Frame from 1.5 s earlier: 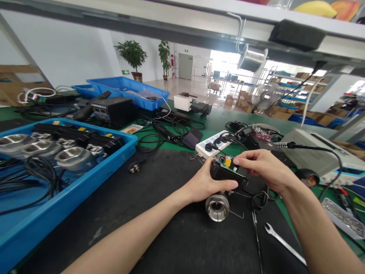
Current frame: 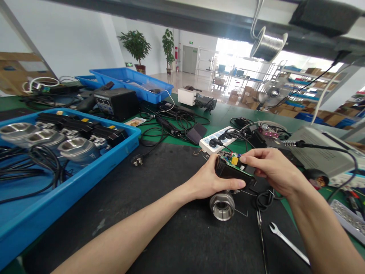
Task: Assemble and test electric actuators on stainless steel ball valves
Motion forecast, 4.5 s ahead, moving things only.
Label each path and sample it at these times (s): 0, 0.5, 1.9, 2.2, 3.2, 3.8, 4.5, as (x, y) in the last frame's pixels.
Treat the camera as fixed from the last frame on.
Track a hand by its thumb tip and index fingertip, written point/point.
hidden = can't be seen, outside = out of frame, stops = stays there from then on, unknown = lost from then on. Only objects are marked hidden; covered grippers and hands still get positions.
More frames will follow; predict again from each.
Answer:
steel ball valve with black actuator and exposed green circuit board: (228, 183) (229, 183) (219, 186) (226, 211) (222, 203) (221, 204) (221, 197)
thin L-shaped hex key: (241, 212) (241, 212) hidden (305, 196) hidden hidden hidden
left hand: (245, 185)/(233, 157) (245, 185)/(233, 158) (212, 208)/(219, 160) (219, 261)/(227, 180) (219, 241)/(220, 173) (221, 244)/(220, 173) (222, 234)/(219, 169)
right hand: (240, 159)/(242, 165) (240, 159)/(242, 165) (217, 210)/(229, 161) (216, 227)/(243, 183) (246, 219)/(241, 219) (287, 217)/(281, 206) (255, 201)/(240, 201)

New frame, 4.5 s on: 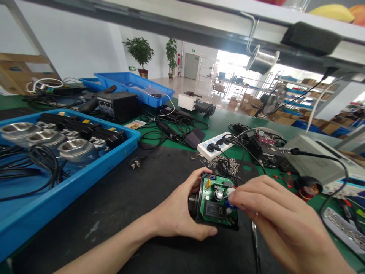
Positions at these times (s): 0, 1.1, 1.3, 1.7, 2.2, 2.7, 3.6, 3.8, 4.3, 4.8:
thin L-shaped hex key: hidden hidden (236, 177) (228, 168) (237, 195) (246, 202) (229, 171) (232, 171) (243, 196) (250, 212)
right hand: (246, 205)/(232, 204) (241, 206)/(236, 201) (234, 188)/(231, 187) (228, 179)/(225, 179) (241, 201)/(234, 202) (246, 208)/(239, 206) (227, 179)/(225, 180) (231, 181)/(228, 179) (243, 202)/(237, 204) (251, 215)/(242, 216)

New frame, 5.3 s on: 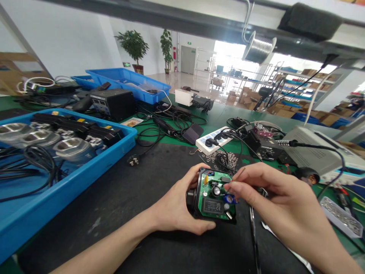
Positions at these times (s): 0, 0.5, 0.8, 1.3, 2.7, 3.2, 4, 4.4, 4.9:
thin L-shaped hex key: (237, 177) (230, 171) (239, 185) (241, 189) (227, 167) (233, 179) (243, 202) (249, 216) (226, 167)
right hand: (233, 186)/(233, 186) (229, 181)/(228, 180) (240, 190)/(236, 191) (240, 197)/(237, 198) (226, 178)/(226, 180) (235, 190)/(233, 190) (244, 207)/(234, 206) (248, 212)/(238, 214) (226, 178)/(225, 181)

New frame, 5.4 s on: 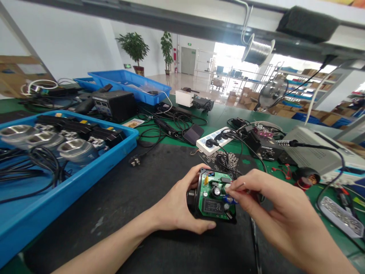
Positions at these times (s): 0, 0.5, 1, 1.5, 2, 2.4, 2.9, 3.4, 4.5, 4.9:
thin L-shaped hex key: (238, 186) (240, 187) (241, 188) (230, 172) (239, 192) (243, 196) hidden hidden (246, 209) (246, 208)
right hand: (238, 194)/(234, 194) (244, 205)/(236, 206) (236, 195)/(235, 194) (229, 181)/(227, 180) (240, 199)/(235, 197) (243, 203)/(237, 200) (246, 209)/(239, 209) (246, 208)/(236, 211) (244, 204)/(238, 208) (244, 208)/(240, 210)

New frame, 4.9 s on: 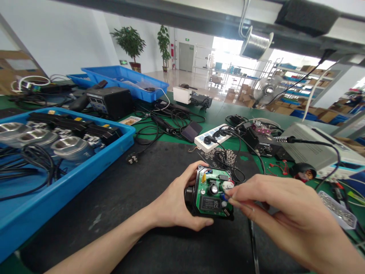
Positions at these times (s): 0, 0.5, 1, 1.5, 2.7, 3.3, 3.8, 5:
thin L-shaped hex key: (242, 203) (223, 163) (232, 178) (234, 173) (236, 181) (241, 194) (238, 184) (239, 187)
right hand: (241, 203)/(236, 205) (222, 173)/(221, 178) (231, 187)/(229, 188) (230, 183)/(230, 182) (232, 185)/(230, 183) (238, 193)/(231, 191) (234, 188)/(229, 184) (236, 191)/(230, 190)

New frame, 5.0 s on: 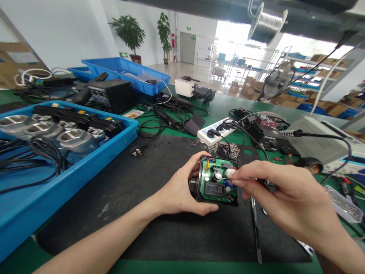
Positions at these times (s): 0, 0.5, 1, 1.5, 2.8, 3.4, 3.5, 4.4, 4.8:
steel ball valve with black actuator and exposed green circuit board: (216, 182) (215, 181) (216, 185) (216, 178) (214, 174) (212, 190) (212, 188) (206, 188) (206, 187)
thin L-shaped hex key: (245, 179) (240, 163) (233, 159) (261, 171) (278, 213) (278, 213) (278, 213) hidden hidden
left hand: (217, 212)/(213, 156) (217, 211)/(213, 156) (217, 216)/(214, 159) (221, 205)/(209, 154) (212, 170)/(201, 157) (213, 165)/(214, 167) (210, 165)/(210, 167) (202, 166)/(199, 169) (202, 167)/(199, 169)
right hand: (242, 182)/(235, 181) (234, 172)/(235, 175) (232, 166)/(231, 170) (273, 182)/(269, 178) (212, 179)/(217, 157) (220, 171)/(209, 169) (218, 170)/(207, 172) (210, 135)/(215, 130) (209, 135)/(214, 130)

